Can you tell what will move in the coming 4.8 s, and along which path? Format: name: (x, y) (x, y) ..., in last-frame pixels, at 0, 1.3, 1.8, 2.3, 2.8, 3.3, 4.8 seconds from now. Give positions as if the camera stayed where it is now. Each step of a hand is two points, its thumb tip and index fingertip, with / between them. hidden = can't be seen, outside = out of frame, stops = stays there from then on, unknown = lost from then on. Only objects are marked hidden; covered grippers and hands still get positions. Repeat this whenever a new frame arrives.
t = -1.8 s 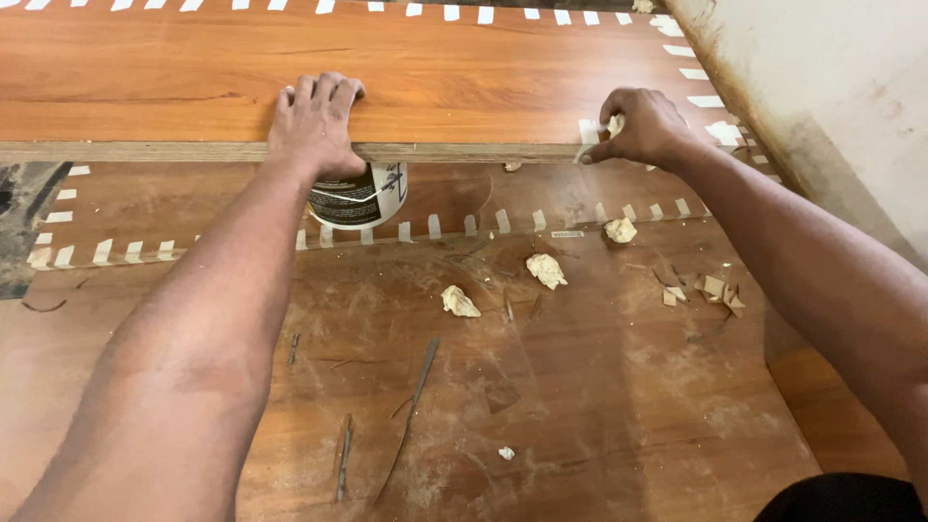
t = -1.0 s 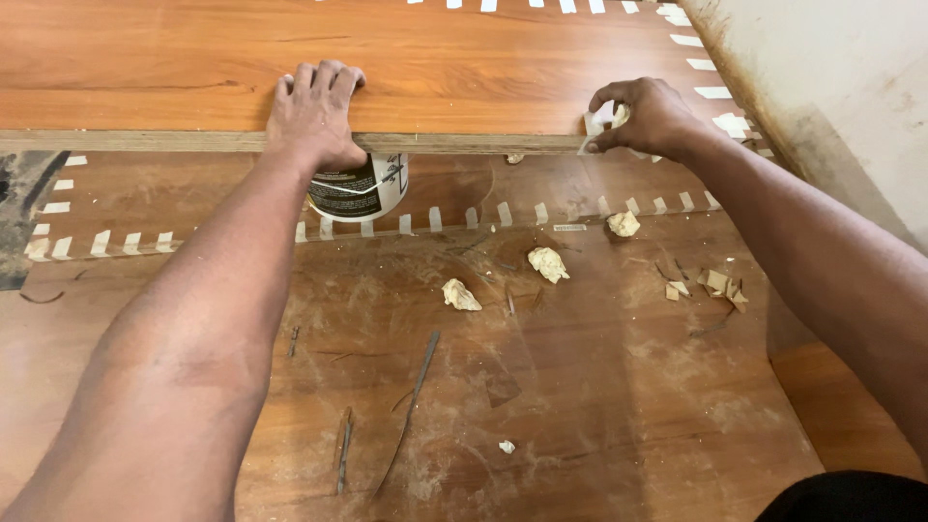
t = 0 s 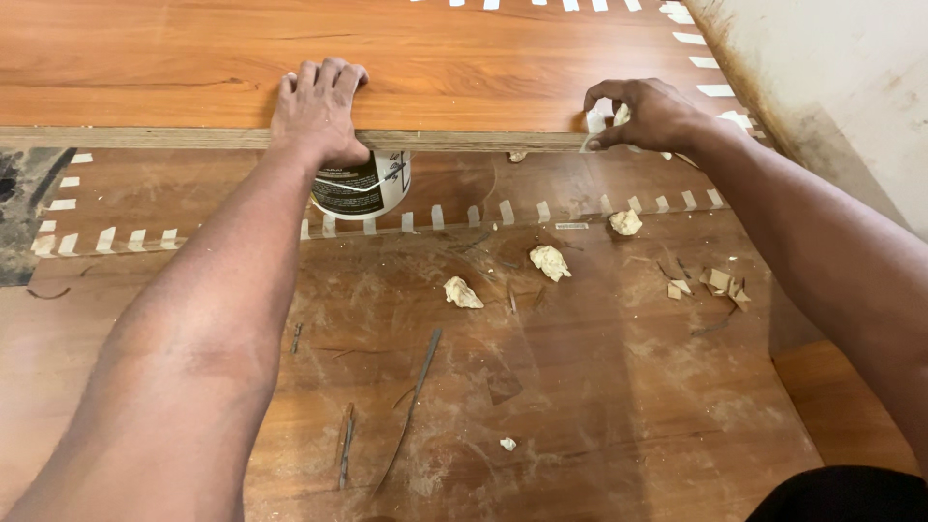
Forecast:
crumpled wad of masking tape: (621, 115) (623, 112) (626, 113) (615, 109) (661, 135) (637, 210) (723, 135)
strip of masking tape: (593, 126) (591, 126) (590, 125) (594, 133) (595, 139) (580, 173) hidden
right hand: (588, 152)/(588, 111) (588, 151)/(598, 109) (591, 140)/(607, 119) (601, 111)/(601, 108) (614, 115)/(613, 125) (578, 204)/(575, 198) (714, 103)/(742, 87)

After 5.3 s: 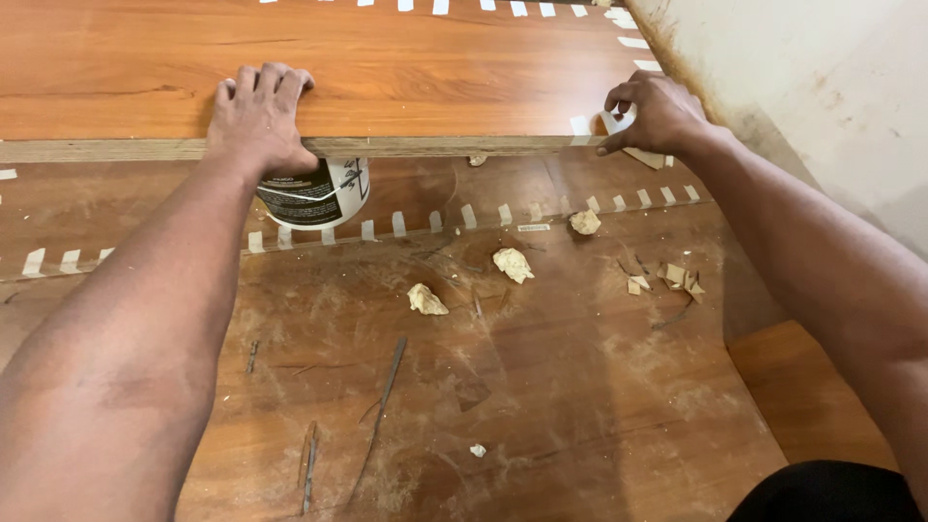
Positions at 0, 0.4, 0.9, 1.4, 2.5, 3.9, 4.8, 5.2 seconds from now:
crumpled wad of masking tape: (657, 136) (649, 140) (644, 145) hidden (582, 183) (604, 119) stops
left hand: (300, 165)/(302, 84) (298, 166)/(297, 81) (384, 188)/(375, 93) (528, 167)/(562, 82) (515, 175)/(563, 89) (525, 158)/(550, 87) (526, 171)/(548, 90) (527, 174)/(549, 89)
right hand: (600, 155)/(613, 113) (598, 128)/(611, 117) (606, 100)/(609, 111) (616, 123)/(609, 126) (575, 196)/(580, 181) (581, 158)/(594, 140) (581, 158)/(595, 129) (580, 155)/(591, 126)

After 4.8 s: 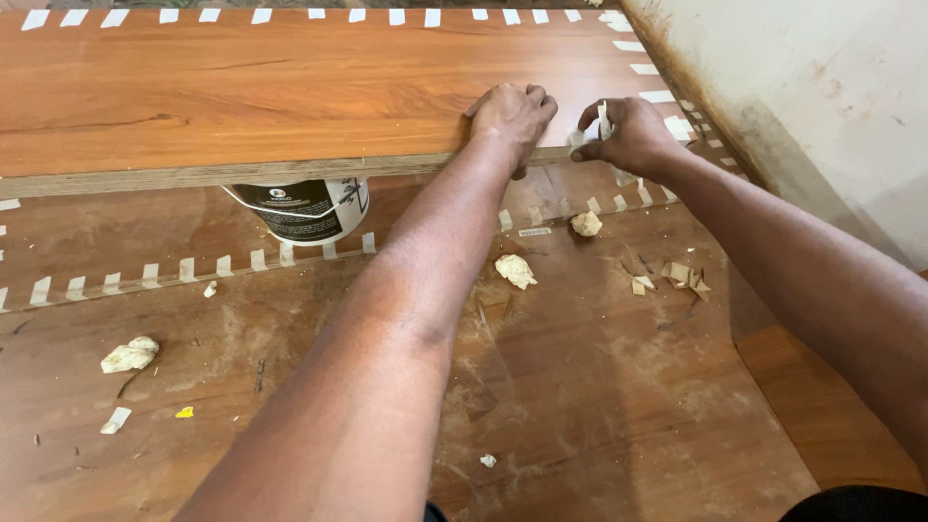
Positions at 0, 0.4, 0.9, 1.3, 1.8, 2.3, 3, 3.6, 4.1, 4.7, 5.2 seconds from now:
crumpled wad of masking tape: (603, 123) (602, 124) (601, 113) (634, 156) (639, 198) (617, 263) (738, 114) (677, 130) (688, 113) (693, 183) (642, 216)
strip of masking tape: (576, 139) (572, 138) (576, 143) (577, 145) (573, 171) (571, 265) hidden hidden hidden hidden hidden
right hand: (575, 163)/(587, 133) (573, 161)/(583, 130) (580, 133)/(584, 130) (590, 131)/(604, 134) (574, 182)/(572, 178) (565, 241)/(585, 239) (695, 147)/(714, 126) (664, 159)/(658, 125) (656, 129)/(683, 128) (691, 139)/(697, 153) (636, 182)/(633, 186)

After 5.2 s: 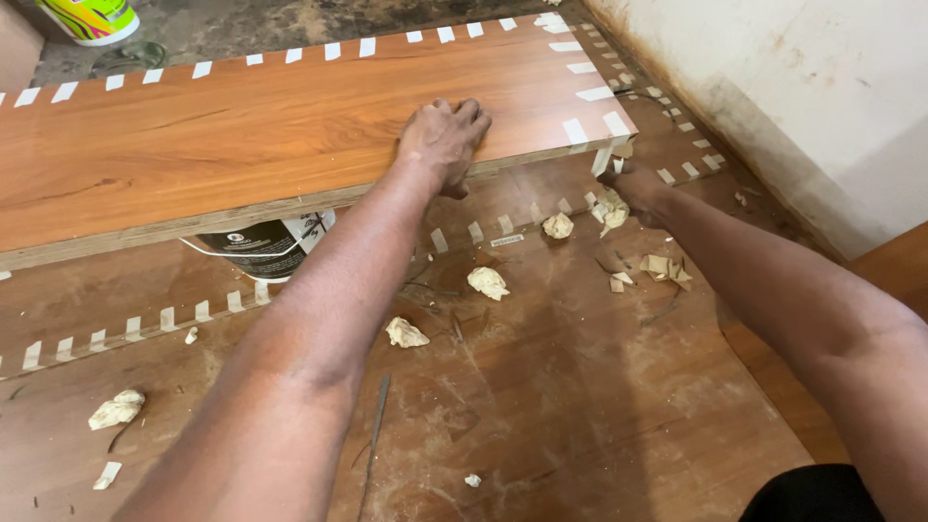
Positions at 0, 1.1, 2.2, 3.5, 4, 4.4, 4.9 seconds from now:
crumpled wad of masking tape: (610, 209) (680, 128) (630, 120) hidden hidden (647, 212) (626, 220)
right hand: (599, 176)/(599, 180) (700, 83)/(678, 98) (612, 160)/(618, 115) (615, 117)/(628, 115) (612, 114)/(636, 122) (597, 190)/(606, 176) (601, 188)/(608, 195)

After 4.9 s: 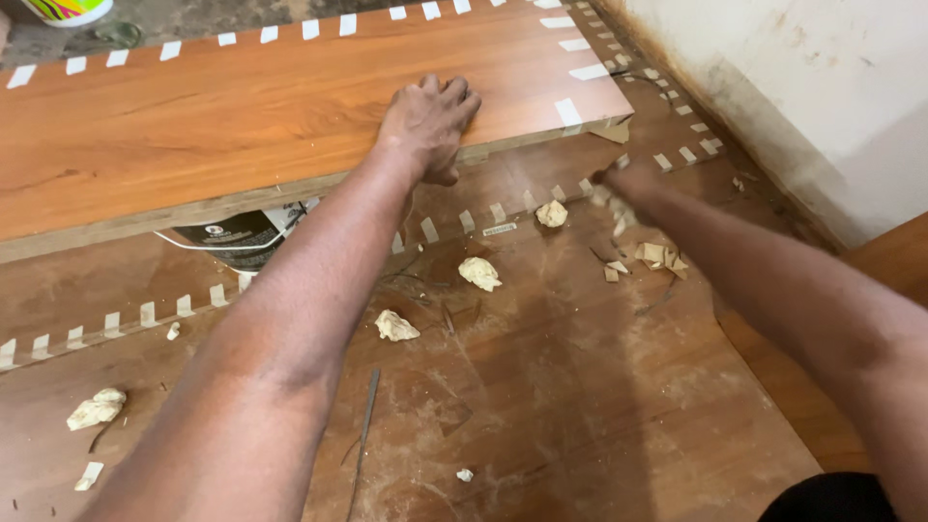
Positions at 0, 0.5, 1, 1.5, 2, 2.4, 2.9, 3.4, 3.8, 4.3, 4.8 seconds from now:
crumpled wad of masking tape: (619, 212) (637, 171) (627, 166) (630, 162) (620, 166) (616, 163) (616, 163) (645, 116) (640, 123) (643, 121) (629, 167)
left hand: (451, 175)/(466, 95) (457, 184)/(470, 97) (454, 185)/(466, 95) (451, 186)/(467, 96) (456, 184)/(467, 96) (452, 175)/(452, 110) (454, 179)/(456, 103) stops
right hand: (595, 179)/(601, 186) (633, 142)/(628, 128) (621, 143)/(611, 125) (621, 121)/(619, 123) (609, 125)/(612, 125) (611, 124)/(608, 122) (607, 122)/(607, 125) (615, 115)/(622, 97) (608, 119)/(622, 99) (625, 121)/(627, 103) (613, 121)/(612, 126)

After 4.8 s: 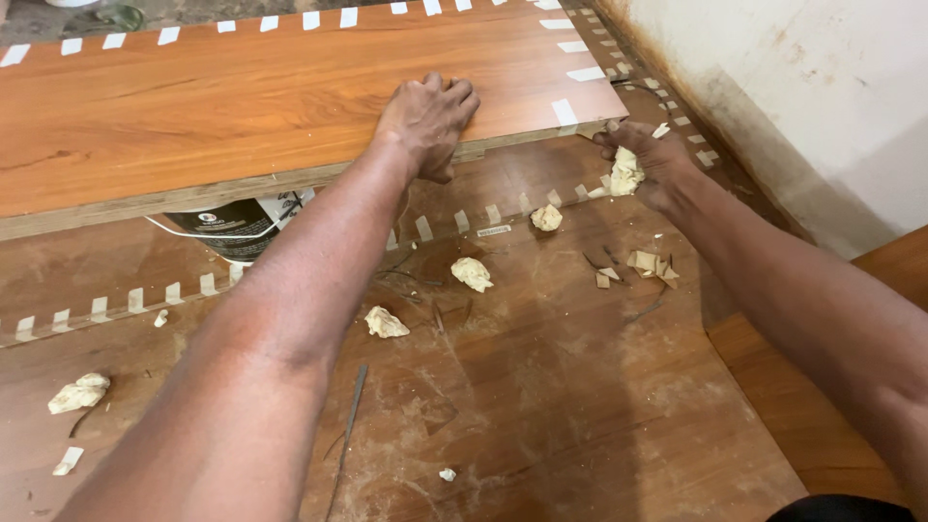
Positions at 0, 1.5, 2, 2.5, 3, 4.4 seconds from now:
crumpled wad of masking tape: (624, 171) (570, 96) (568, 107) (600, 92) (594, 91) (587, 87)
right hand: (608, 124)/(608, 129) (552, 145)/(558, 95) (562, 148)/(570, 107) (566, 113)/(574, 108) (573, 107)/(570, 103) (576, 101)/(574, 96)

